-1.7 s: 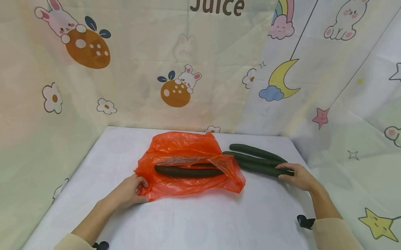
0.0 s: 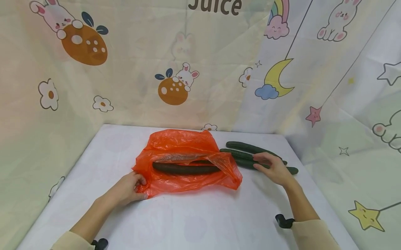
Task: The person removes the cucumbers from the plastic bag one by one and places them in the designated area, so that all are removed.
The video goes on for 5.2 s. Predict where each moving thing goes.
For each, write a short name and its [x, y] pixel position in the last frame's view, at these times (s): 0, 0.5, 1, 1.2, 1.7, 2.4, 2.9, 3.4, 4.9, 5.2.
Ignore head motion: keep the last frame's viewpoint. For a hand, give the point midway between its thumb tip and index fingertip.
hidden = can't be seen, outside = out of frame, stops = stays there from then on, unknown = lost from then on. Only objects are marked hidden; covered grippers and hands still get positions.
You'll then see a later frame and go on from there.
right hand: [255, 162] [244, 162] [234, 161] [228, 162] [213, 168] [197, 174] [190, 177] [187, 171] [191, 171] [191, 171]

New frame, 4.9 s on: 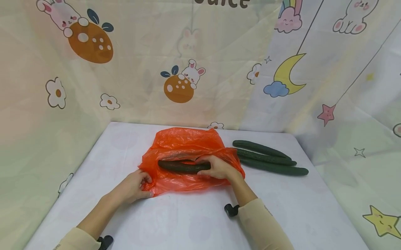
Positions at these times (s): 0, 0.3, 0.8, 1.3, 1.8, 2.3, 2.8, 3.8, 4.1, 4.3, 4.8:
green cucumber: [191, 169] [191, 168] [191, 169] [191, 170] [191, 174] [187, 175] [181, 177] [174, 175] [175, 172] [177, 171] [185, 168]
left hand: [152, 192] [152, 192] [152, 192] [152, 191] [152, 191] [152, 191] [156, 184] [156, 185] [154, 187] [153, 188] [153, 191]
right hand: [197, 170] [196, 171] [195, 171] [195, 172] [197, 176] [196, 178] [189, 180] [186, 178] [188, 176] [190, 175] [197, 172]

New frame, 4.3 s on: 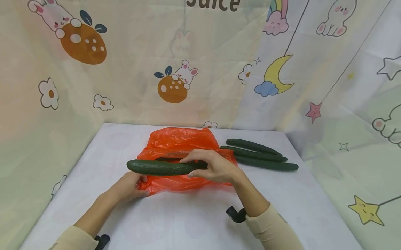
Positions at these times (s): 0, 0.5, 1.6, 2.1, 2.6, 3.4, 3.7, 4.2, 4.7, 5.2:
green cucumber: [173, 168] [182, 164] [193, 153] [204, 151] [216, 152] [242, 158] [245, 159] [251, 164] [260, 168] [271, 173]
right hand: [185, 171] [192, 168] [198, 158] [211, 156] [224, 157] [246, 163] [250, 164] [256, 168] [265, 172] [279, 178]

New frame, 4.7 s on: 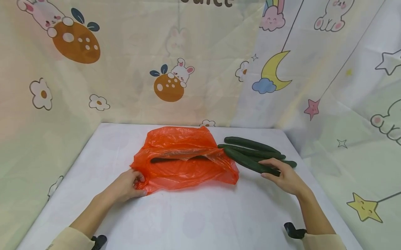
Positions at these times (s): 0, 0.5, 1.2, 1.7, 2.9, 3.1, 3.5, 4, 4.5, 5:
green cucumber: [257, 167] [268, 172] stops
right hand: [263, 170] [277, 176] [275, 176] [272, 175] [250, 170] [244, 168] [237, 165] [223, 160] [207, 159] [189, 165]

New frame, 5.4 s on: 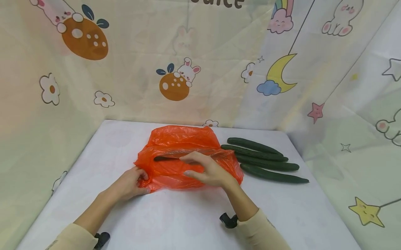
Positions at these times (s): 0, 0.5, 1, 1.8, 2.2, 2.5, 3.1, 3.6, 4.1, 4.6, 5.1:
green cucumber: [169, 158] [169, 158] [169, 158] [185, 144] [188, 144] [190, 144] [190, 149] [195, 153] [189, 162] [183, 170] [178, 174]
right hand: [183, 168] [180, 168] [182, 159] [187, 152] [192, 151] [196, 152] [196, 157] [200, 160] [196, 167] [191, 173] [183, 175]

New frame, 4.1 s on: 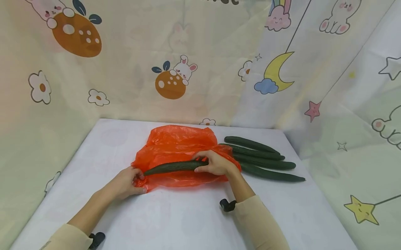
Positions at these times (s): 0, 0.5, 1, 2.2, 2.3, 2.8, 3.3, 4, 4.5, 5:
green cucumber: [184, 165] [176, 175] [169, 181] [159, 201] hidden [176, 193] [227, 168] [254, 159] [270, 166] [284, 175]
right hand: [193, 167] [187, 173] [180, 176] [179, 172] [181, 172] [198, 169] [230, 163] [261, 163] [277, 168] [292, 177]

